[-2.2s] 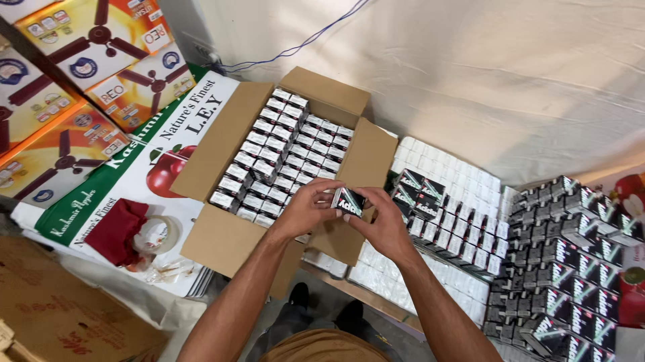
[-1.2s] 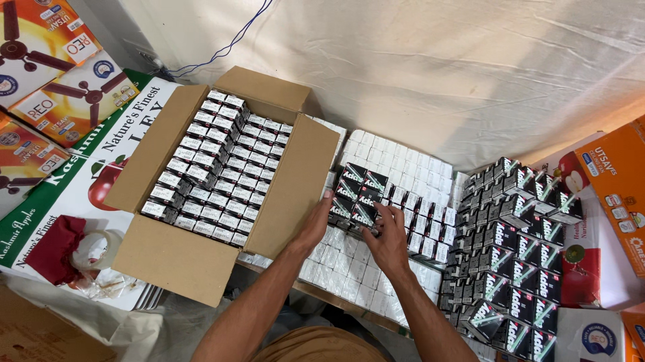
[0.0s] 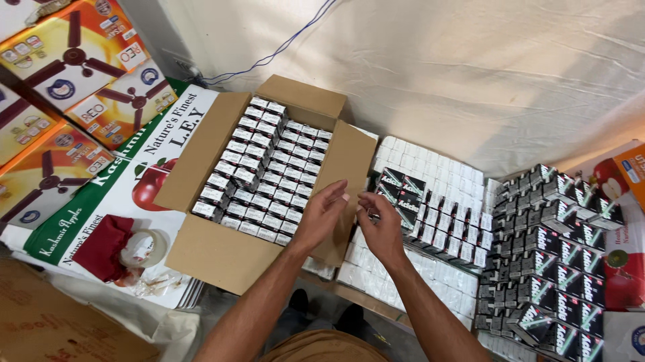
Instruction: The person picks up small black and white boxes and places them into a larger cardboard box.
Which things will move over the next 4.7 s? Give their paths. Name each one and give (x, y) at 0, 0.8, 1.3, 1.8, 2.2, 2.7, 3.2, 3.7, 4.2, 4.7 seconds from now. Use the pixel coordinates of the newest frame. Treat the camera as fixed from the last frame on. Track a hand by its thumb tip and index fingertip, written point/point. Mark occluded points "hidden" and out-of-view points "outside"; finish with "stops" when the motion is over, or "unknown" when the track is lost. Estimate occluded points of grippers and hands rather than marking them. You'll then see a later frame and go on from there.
small black and white box: (244, 176) (244, 176) (248, 178) (283, 180) (347, 186) (439, 192) stops
left hand: (348, 197)/(347, 180) (211, 174)/(226, 181) (233, 181)/(231, 182) (263, 172)/(268, 185) (329, 180)/(333, 193) (402, 173)/(402, 167) (401, 159)/(388, 161) (395, 164)/(390, 164) (382, 166)/(381, 158) (309, 176)/(308, 166)
right hand: (360, 208)/(360, 194) (242, 189)/(245, 170) (245, 187)/(252, 173) (270, 189)/(277, 169) (342, 199)/(350, 167) (440, 206)/(446, 177) (437, 204)/(437, 182) (434, 205)/(436, 183) (441, 188)/(453, 169) (348, 188)/(349, 171)

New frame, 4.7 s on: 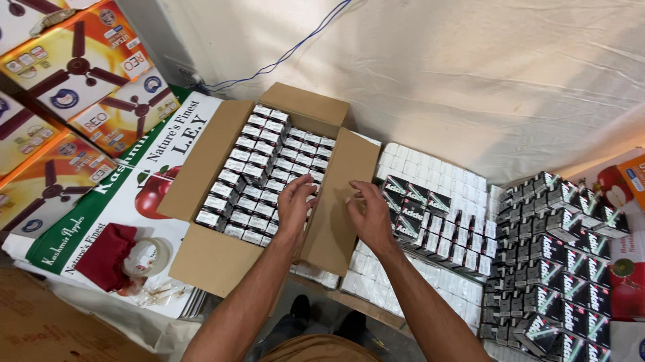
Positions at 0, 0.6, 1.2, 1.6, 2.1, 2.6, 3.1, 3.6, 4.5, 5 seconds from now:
small black and white box: (253, 172) (253, 172) (252, 177) (276, 178) (382, 216) (465, 224) (460, 212) stops
left hand: (311, 186)/(310, 176) (244, 186)/(245, 183) (247, 185)/(251, 183) (269, 181)/(269, 178) (367, 211)/(372, 218) (425, 212)/(426, 199) (450, 230)/(452, 205) (441, 228)/(449, 208) (365, 208)/(369, 197) (280, 202)/(284, 193)
right hand: (351, 198)/(351, 181) (257, 185)/(259, 169) (245, 186)/(255, 174) (273, 193)/(281, 175) (373, 229)/(382, 202) (461, 235)/(470, 213) (459, 222)/(463, 201) (458, 223)/(462, 201) (379, 216)/(375, 196) (299, 209)/(293, 196)

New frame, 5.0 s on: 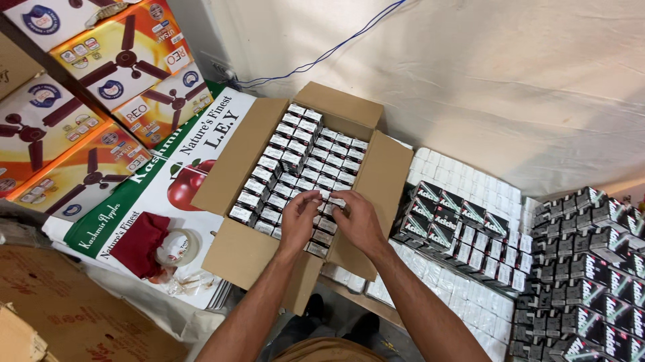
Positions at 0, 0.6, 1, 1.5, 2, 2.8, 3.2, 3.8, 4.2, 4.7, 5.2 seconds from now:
small black and white box: (291, 159) (291, 159) (291, 159) (293, 160) (288, 169) (352, 174) (434, 203) (523, 233) (510, 232) (519, 231) (518, 232)
left hand: (316, 202)/(320, 192) (282, 170)/(281, 165) (283, 168)/(284, 167) (286, 169)/(283, 170) (291, 172)/(289, 179) (345, 175)/(347, 188) (426, 204)/(428, 209) (501, 253)/(509, 225) (497, 255)/(504, 226) (492, 242)/(494, 219) (403, 205)/(405, 197)
right hand: (335, 209)/(329, 195) (296, 173)/(300, 153) (289, 178)/(290, 170) (290, 182)/(291, 177) (290, 184)/(297, 160) (348, 184)/(353, 157) (431, 214)/(441, 188) (533, 246)/(536, 222) (523, 245)/(521, 222) (523, 239)/(527, 218) (420, 207)/(419, 194)

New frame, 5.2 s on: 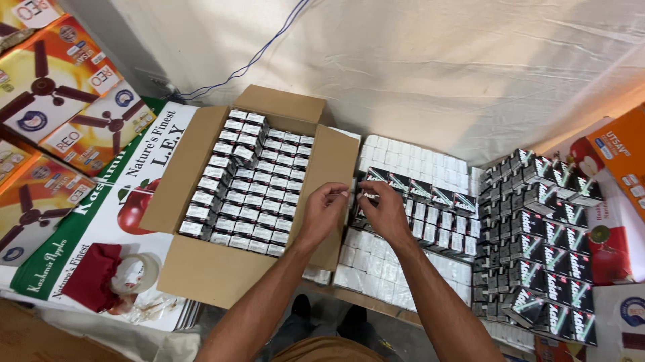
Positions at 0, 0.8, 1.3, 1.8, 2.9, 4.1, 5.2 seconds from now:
small black and white box: (243, 153) (243, 153) (243, 156) (254, 157) (476, 195) (423, 208) (424, 207)
left hand: (345, 195)/(347, 187) (237, 180)/(241, 175) (234, 173)/(238, 165) (241, 161)/(250, 160) (427, 196)/(433, 196) (391, 189)/(393, 181) (380, 182)/(372, 179)
right hand: (362, 194)/(360, 181) (252, 175)/(252, 160) (242, 168)/(248, 153) (246, 166)/(250, 154) (476, 212)/(484, 187) (428, 221)/(421, 198) (432, 222)/(446, 205)

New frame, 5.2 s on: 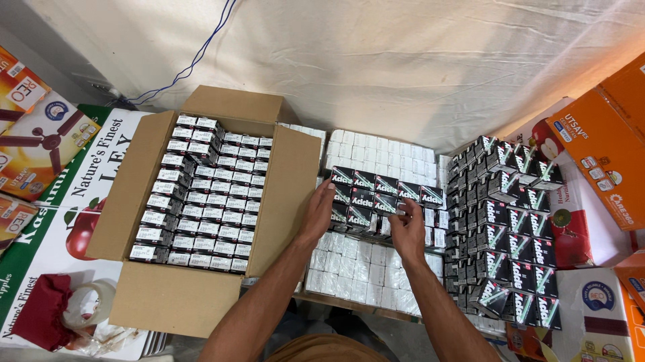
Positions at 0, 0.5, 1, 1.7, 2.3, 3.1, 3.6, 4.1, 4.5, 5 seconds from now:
small black and white box: (199, 149) (199, 149) (199, 149) (203, 161) (212, 168) (357, 218) (422, 217) (412, 208) stops
left hand: (332, 183)/(328, 179) (289, 187)/(293, 178) (191, 184)/(195, 177) (197, 162)/(199, 166) (207, 169)/(211, 180) (349, 226)/(347, 230) (378, 233)/(382, 214) (387, 239)/(391, 212) stops
right hand: (392, 218)/(406, 199) (331, 194)/(332, 180) (221, 173)/(218, 155) (205, 167)/(203, 158) (226, 182)/(220, 163) (360, 241)/(363, 208) (426, 235)/(433, 211) (419, 224)/(421, 201) stops

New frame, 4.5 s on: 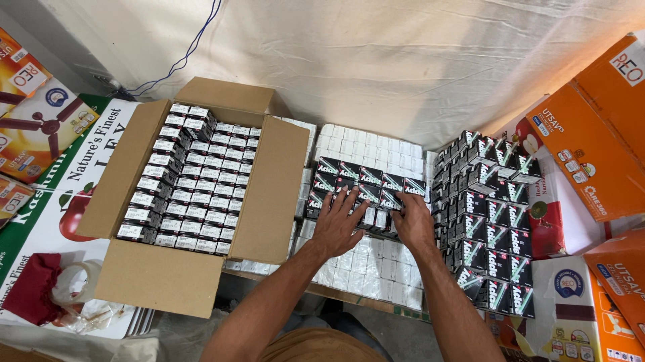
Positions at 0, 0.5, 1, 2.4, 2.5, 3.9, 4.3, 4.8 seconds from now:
small black and white box: (193, 125) (193, 125) (193, 125) (193, 140) (193, 142) (364, 224) (411, 211) (410, 203)
left hand: (363, 230)/(368, 202) (362, 231)/(368, 203) (298, 200)/(301, 187) (192, 144)/(196, 149) (195, 145)/(196, 155) (354, 228)/(354, 233) (382, 228)/(382, 212) (388, 234)/(390, 206)
right hand: (395, 214)/(398, 194) (395, 216)/(397, 194) (309, 194)/(309, 182) (201, 150)/(197, 139) (198, 152)/(193, 142) (362, 241)/(363, 210) (409, 227)/(411, 203) (419, 216)/(416, 196)

